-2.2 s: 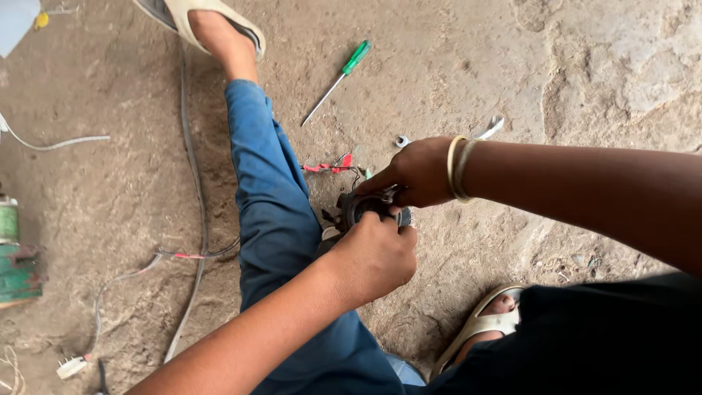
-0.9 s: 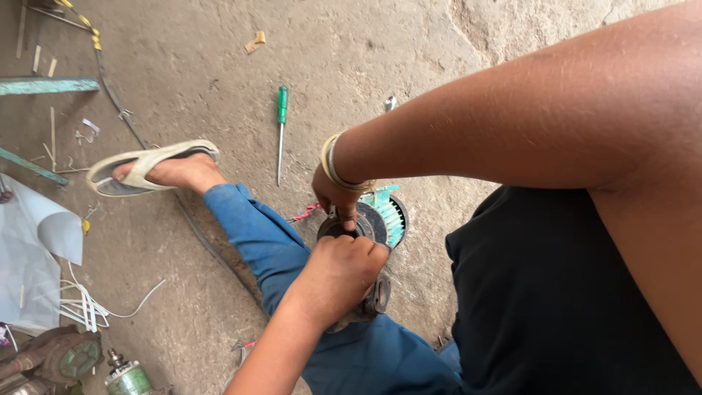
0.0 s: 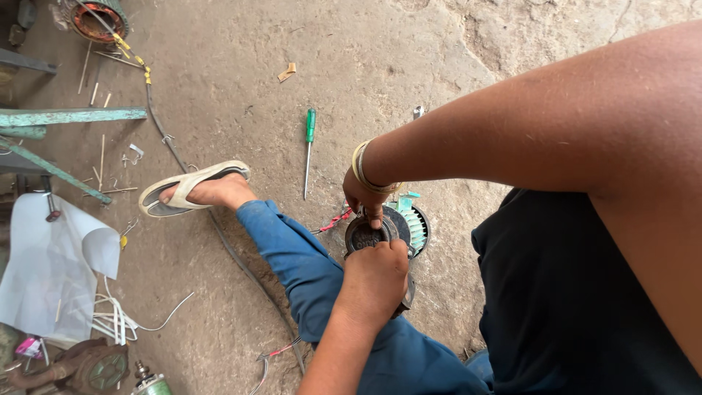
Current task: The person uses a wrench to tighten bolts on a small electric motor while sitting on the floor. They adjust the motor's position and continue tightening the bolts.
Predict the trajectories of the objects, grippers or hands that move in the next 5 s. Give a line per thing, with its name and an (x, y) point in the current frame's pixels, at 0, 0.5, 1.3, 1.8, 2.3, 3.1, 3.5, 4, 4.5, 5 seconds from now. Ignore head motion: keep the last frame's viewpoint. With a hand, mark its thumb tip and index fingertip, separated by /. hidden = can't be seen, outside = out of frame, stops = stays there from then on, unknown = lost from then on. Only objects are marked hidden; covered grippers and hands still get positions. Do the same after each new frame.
small electric pump motor: (382, 239) (348, 246) (323, 263) (322, 262) (326, 261) (319, 253) (321, 256) (322, 256) (334, 261) (347, 255)
long ring wrench: hidden (333, 199) (410, 271) (405, 276) (403, 277) (391, 272) (376, 206) (374, 234) (405, 257) (408, 291)
left hand: (398, 259)/(394, 260) (354, 257)/(341, 247) (311, 241)/(295, 222) (311, 239)/(296, 221) (313, 238)/(297, 220) (312, 234)/(296, 216) (314, 235)/(296, 218) (314, 235)/(296, 217) (325, 242)/(302, 207) (331, 244)/(320, 201)
right hand: (379, 231)/(358, 210) (359, 224)/(358, 193) (371, 262)/(384, 272) (367, 263)/(381, 276) (366, 258)/(377, 273) (354, 258)/(370, 264) (368, 231)/(381, 222) (372, 232)/(383, 229) (401, 251)/(411, 265) (396, 262)/(400, 276)

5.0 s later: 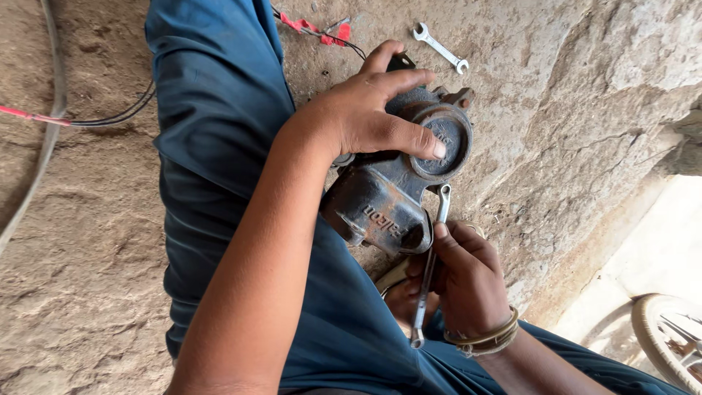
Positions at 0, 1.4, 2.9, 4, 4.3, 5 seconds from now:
long ring wrench: (430, 267) (491, 184) (428, 273) (486, 216) (450, 226) (460, 228)
left hand: (425, 156)/(424, 75) (418, 163)/(430, 105) (418, 162)/(431, 106) (418, 162)/(434, 110) (422, 160)/(435, 107) (430, 158)/(440, 113)
right hand: (446, 235)/(427, 244) (505, 197)/(498, 198) (438, 239)/(420, 253) (453, 224)/(464, 211) (437, 214)/(441, 199) (434, 226)/(448, 208)

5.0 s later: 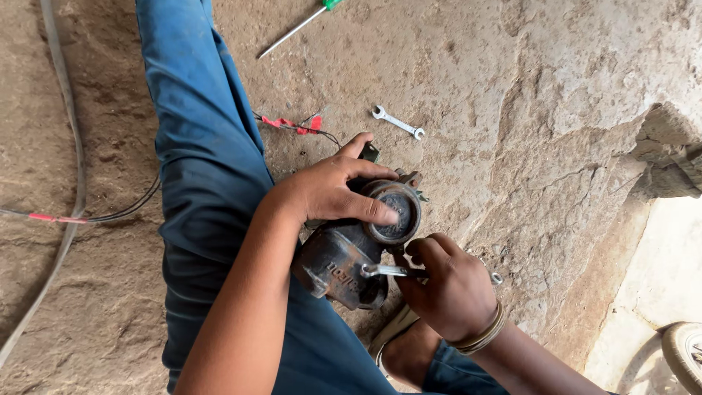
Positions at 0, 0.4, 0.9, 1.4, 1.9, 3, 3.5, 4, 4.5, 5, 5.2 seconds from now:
small electric pump motor: (362, 239) (360, 241) (360, 242) (362, 242) (360, 247) stops
long ring wrench: (422, 273) (408, 275) (403, 273) (446, 283) (416, 332) (432, 323) (400, 336) (402, 347) (394, 338) (386, 342) (440, 272)
right hand: (400, 275)/(409, 258) (406, 271)/(399, 255) (407, 274)/(401, 258) (423, 288)/(425, 282) (406, 302)/(396, 312) (426, 298)/(418, 313) (409, 299)/(393, 320) (408, 315)/(391, 329) (405, 304)/(387, 321) (400, 300)/(381, 306) (433, 284)/(420, 271)

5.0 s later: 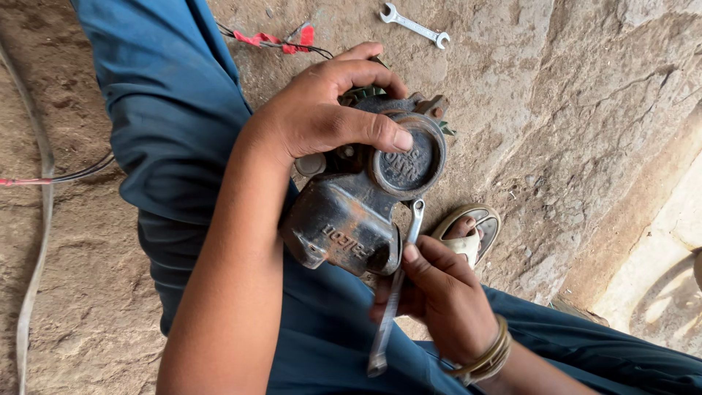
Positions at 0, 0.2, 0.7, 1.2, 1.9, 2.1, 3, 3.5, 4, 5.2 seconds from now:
long ring wrench: (397, 285) (463, 207) (543, 199) (424, 236) (425, 228) (423, 234) (434, 284) (397, 291) (397, 288) (489, 185)
right hand: (413, 240)/(392, 247) (454, 222)/(439, 208) (457, 215)/(477, 217) (422, 224)/(418, 202) (425, 230)/(408, 198) (421, 228)/(409, 199) (427, 249)/(414, 262) (411, 250)/(390, 261) (411, 251)/(391, 260) (440, 210)/(481, 203)

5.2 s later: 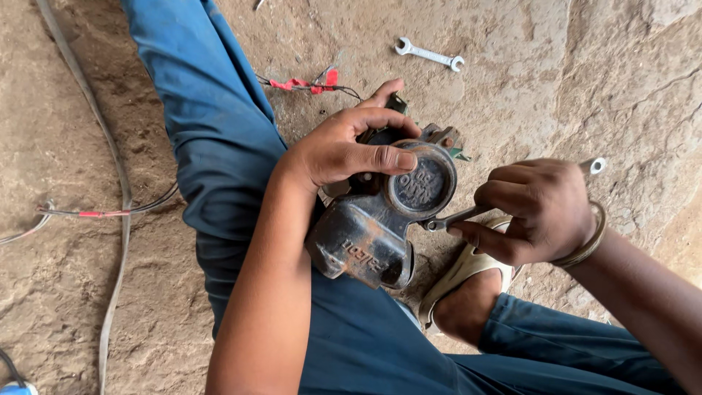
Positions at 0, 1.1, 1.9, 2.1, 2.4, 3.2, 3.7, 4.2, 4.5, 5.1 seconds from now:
small electric pump motor: (384, 206) (380, 220) (389, 203) (375, 218) (395, 199) (398, 198) (391, 205) (421, 162) (376, 246) (382, 225)
long ring wrench: (505, 201) (518, 94) (451, 188) (428, 218) (390, 269) (398, 277) (438, 125) (306, 230) (296, 212) (394, 172)
left hand: (404, 168)/(417, 135) (404, 171)/(415, 133) (398, 150)/(405, 133) (400, 155)/(401, 113) (400, 154)/(409, 129) (401, 160)/(409, 128) (402, 162)/(408, 135) (401, 165)/(410, 134) (401, 165)/(412, 135) (399, 164)/(413, 116)
right hand: (457, 227)/(500, 219) (427, 231)/(433, 172) (415, 43)/outside (346, 141)/(315, 88) (325, 348)/(295, 318) (365, 364)/(353, 338) (399, 81)/(420, 81) (352, 255)/(333, 240) (316, 256)/(314, 241) (373, 161)/(367, 147)

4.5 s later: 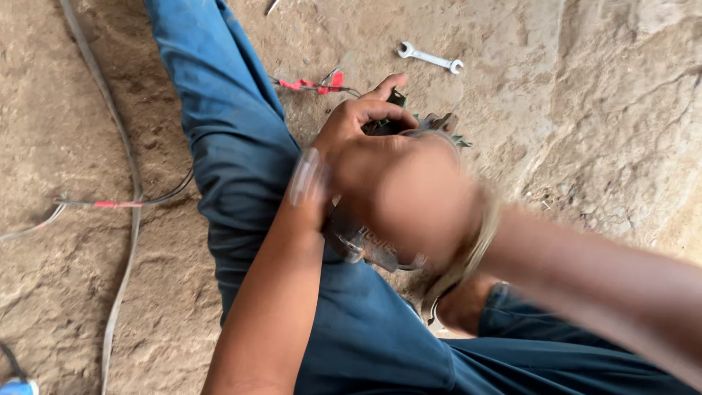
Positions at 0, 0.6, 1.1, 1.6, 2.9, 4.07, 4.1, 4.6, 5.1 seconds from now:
small electric pump motor: (384, 225) (389, 206) (398, 197) (404, 207) (403, 184) (403, 192) stops
long ring wrench: (315, 181) (403, 147) (450, 133) (436, 127) (496, 208) (556, 154) (558, 155) (522, 186) (519, 217)
left hand: (408, 146)/(416, 121) (406, 144)/(417, 105) (415, 156)/(415, 123) (424, 146)/(415, 129) (424, 129)/(402, 114) stops
right hand: (333, 222)/(331, 208) (383, 137)/(378, 124) (426, 116)/(421, 121) (392, 95)/(380, 100) (441, 218)/(446, 205) (602, 118)/(562, 130) (606, 122)/(571, 132) (553, 175)/(550, 174) (553, 211)/(555, 208)

